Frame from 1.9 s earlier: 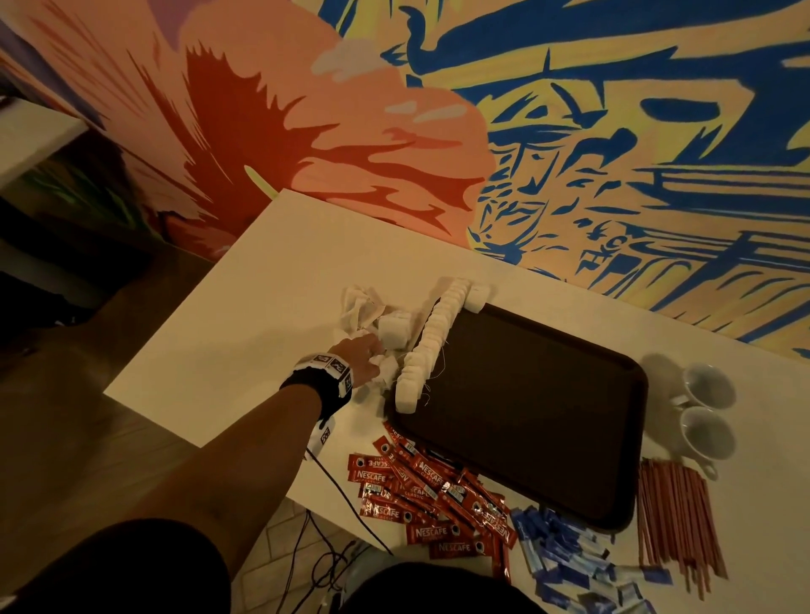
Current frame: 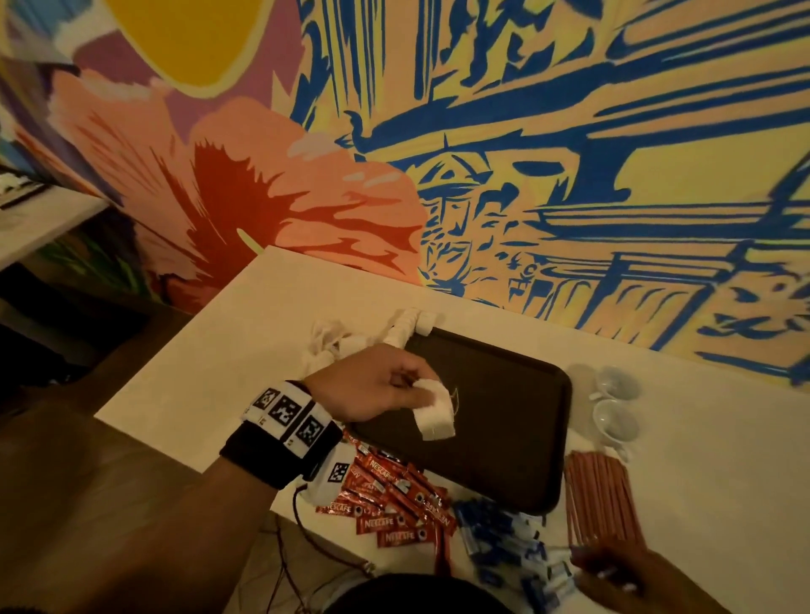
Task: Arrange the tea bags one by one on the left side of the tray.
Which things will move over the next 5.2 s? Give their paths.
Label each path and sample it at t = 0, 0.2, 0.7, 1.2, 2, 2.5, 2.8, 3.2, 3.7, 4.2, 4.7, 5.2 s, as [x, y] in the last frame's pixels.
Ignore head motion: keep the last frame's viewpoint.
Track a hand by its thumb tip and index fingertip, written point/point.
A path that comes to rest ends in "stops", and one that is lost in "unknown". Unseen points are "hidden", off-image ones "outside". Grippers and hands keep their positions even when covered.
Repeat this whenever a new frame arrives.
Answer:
small bunch of white tea bags: hidden [489, 457] [525, 429] [516, 381] [451, 316] [461, 330] [482, 361] [474, 379] [476, 382] [465, 371] [462, 366] [510, 386]
white tea bag: hidden hidden hidden [471, 361] [418, 307] [409, 283] [417, 291] [419, 320] [423, 323] [420, 325] hidden hidden

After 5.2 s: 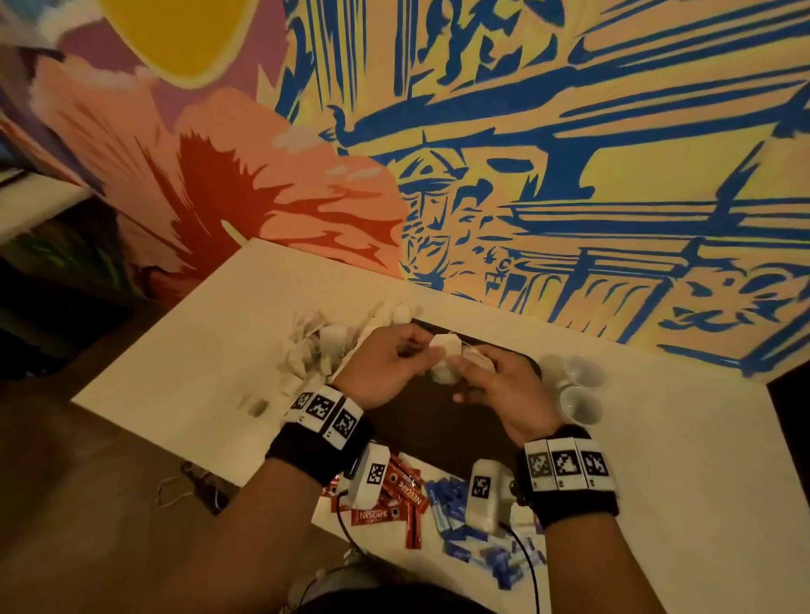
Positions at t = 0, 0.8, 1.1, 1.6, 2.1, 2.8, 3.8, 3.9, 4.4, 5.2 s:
small bunch of white tea bags: [473, 361] hidden hidden hidden [435, 320] [432, 314] [432, 316] [431, 315] [426, 324] [391, 310]
white tea bag: [444, 356] [467, 343] [464, 364] [437, 361] [385, 301] [389, 306] [397, 317] [397, 317] hidden hidden
left hand: [440, 350]/[437, 353] [470, 344]/[460, 352] [470, 378]/[467, 382] [444, 365]/[443, 365] [389, 301]/[384, 306] [383, 307]/[378, 310] [398, 297]/[400, 291] [402, 286]/[400, 285] [419, 318]/[422, 316] [389, 305]/[387, 308]
right hand: [452, 357]/[447, 353] [481, 324]/[477, 327] [474, 343]/[474, 344] [442, 342]/[444, 344] [442, 320]/[424, 315] [432, 313]/[427, 308] [434, 323]/[434, 313] [436, 318]/[435, 311] [427, 335]/[426, 324] [454, 435]/[455, 421]

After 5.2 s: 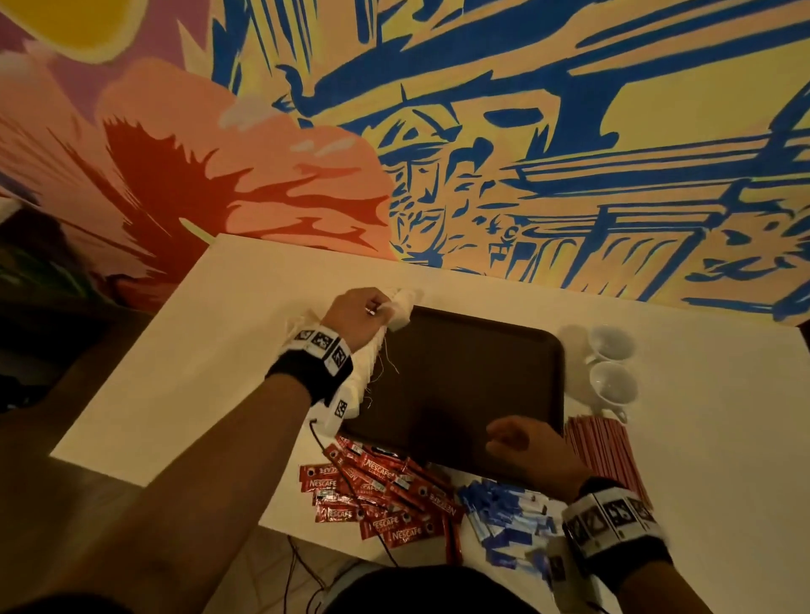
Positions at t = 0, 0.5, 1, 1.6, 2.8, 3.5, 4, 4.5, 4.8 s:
large bunch of white tea bags: hidden hidden hidden hidden hidden [284, 337] [274, 347] [283, 327] [319, 310]
left hand: [391, 308]/[389, 310] [389, 315]/[392, 315] [395, 300]/[400, 299] [270, 334]/[270, 330] [279, 391]/[281, 389] [258, 366]/[264, 367] [262, 333]/[270, 331] [262, 321]/[269, 319] [324, 392]/[322, 372]
right hand: [486, 448]/[485, 432] [376, 404]/[376, 393] [323, 387]/[328, 371] [319, 372]/[343, 361] [295, 397]/[291, 384] [284, 340]/[290, 340] [265, 329]/[269, 331] [281, 327]/[277, 321] [318, 307]/[300, 299]

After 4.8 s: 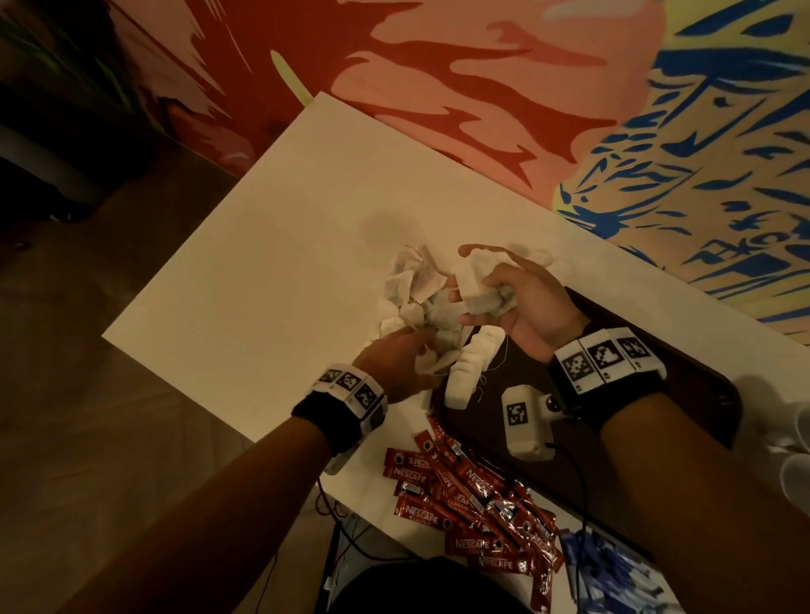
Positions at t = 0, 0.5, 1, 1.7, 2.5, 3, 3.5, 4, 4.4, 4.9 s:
large bunch of white tea bags: [482, 284] [546, 317] [513, 408] [536, 344] [431, 316] [409, 324] [435, 313] [483, 341] [584, 404] outside
white tea bag: [343, 385] [343, 385] [343, 385] [343, 385] [343, 385] [345, 377] [375, 361] [392, 342] [549, 411] [771, 549]
white tea bag: [433, 360] [433, 344] [462, 408] stops
left hand: [441, 378]/[438, 346] [440, 342]/[435, 336] [465, 397]/[465, 389] [461, 412]/[464, 401] [343, 374]/[318, 344] [355, 375]/[346, 379] [382, 358]/[374, 351] [393, 349]/[389, 350] [550, 423]/[540, 388] [777, 537]/[784, 514]
right hand: [483, 281]/[457, 257] [522, 313]/[517, 293] [501, 410]/[481, 396] [523, 327]/[496, 319] [403, 333]/[424, 316] [398, 333]/[410, 312] [408, 314]/[424, 322] [471, 341]/[451, 328] [560, 331]/[526, 357] [802, 561]/[748, 518]

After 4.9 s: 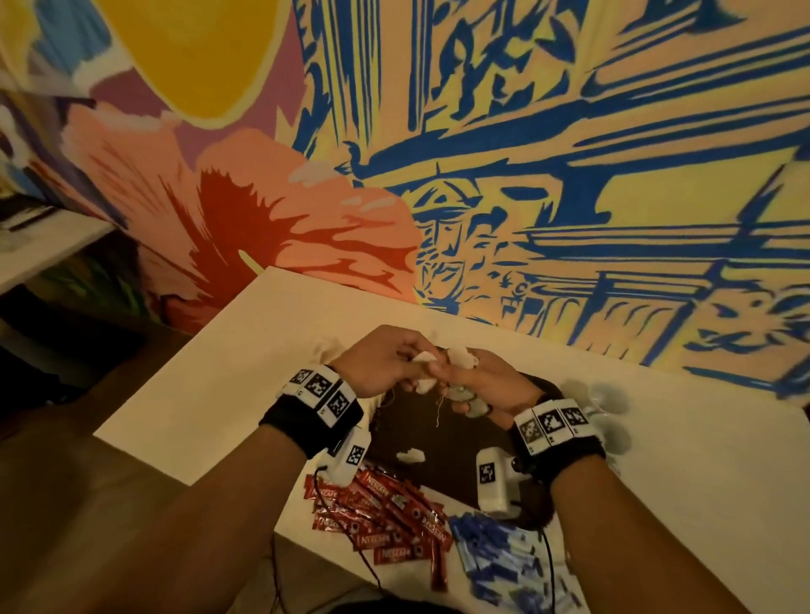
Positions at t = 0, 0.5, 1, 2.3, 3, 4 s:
large bunch of white tea bags: [463, 380] [487, 397] [491, 392] [459, 381] [439, 373] [418, 378]
white tea bag: [410, 456] [410, 456] [409, 465] [385, 329] [399, 342] [409, 347]
left hand: [435, 371]/[439, 362] [440, 380]/[445, 373] [403, 473]/[409, 452] [384, 332]/[379, 327] [403, 347]/[399, 347] [406, 348]/[411, 349]
right hand: [426, 365]/[428, 370] [454, 393]/[460, 390] [464, 376]/[467, 382] [442, 358]/[436, 377] [432, 355]/[433, 368] [420, 357]/[410, 360]

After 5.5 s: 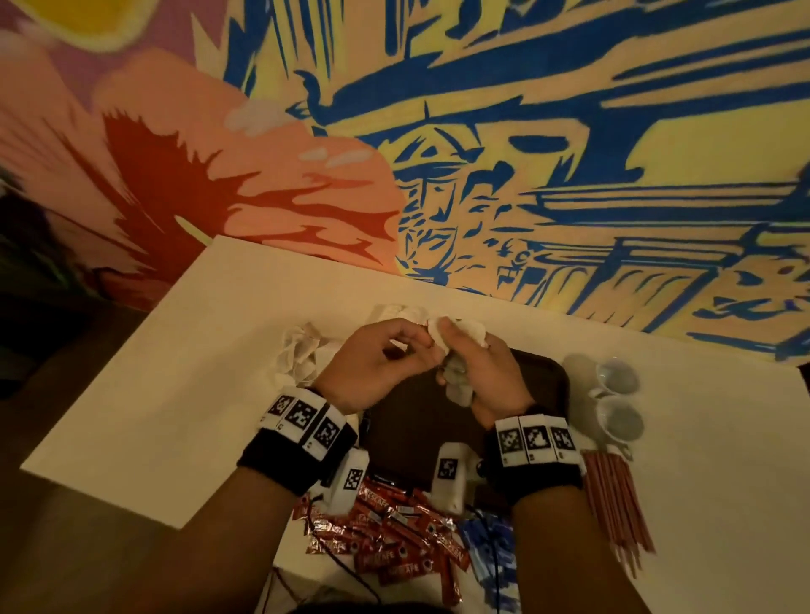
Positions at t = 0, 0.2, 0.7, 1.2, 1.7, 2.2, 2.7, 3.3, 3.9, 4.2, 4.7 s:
large bunch of white tea bags: [459, 354] [490, 375] [576, 416] [556, 395] [520, 370] [505, 384] [474, 386] [479, 394] [481, 391] [486, 389] [526, 416]
white tea bag: hidden [462, 352] [521, 368] [512, 372] [450, 339] [377, 310] [392, 339] [397, 346] [393, 347] hidden hidden
left hand: [439, 351]/[431, 347] [483, 381]/[463, 373] [516, 374]/[520, 406] [526, 359]/[521, 365] [456, 323]/[452, 334] [374, 303]/[382, 304] [391, 337]/[395, 338] [391, 340]/[399, 337] [401, 320]/[404, 310] [439, 327]/[442, 324] [506, 368]/[501, 368]
right hand: [443, 321]/[433, 343] [468, 338]/[456, 349] [540, 381]/[529, 374] [513, 383]/[517, 386] [492, 345]/[490, 365] [503, 340]/[500, 347] [456, 363]/[457, 371] [466, 371]/[467, 379] [473, 371]/[463, 380] [473, 369]/[465, 379] [507, 392]/[493, 392]

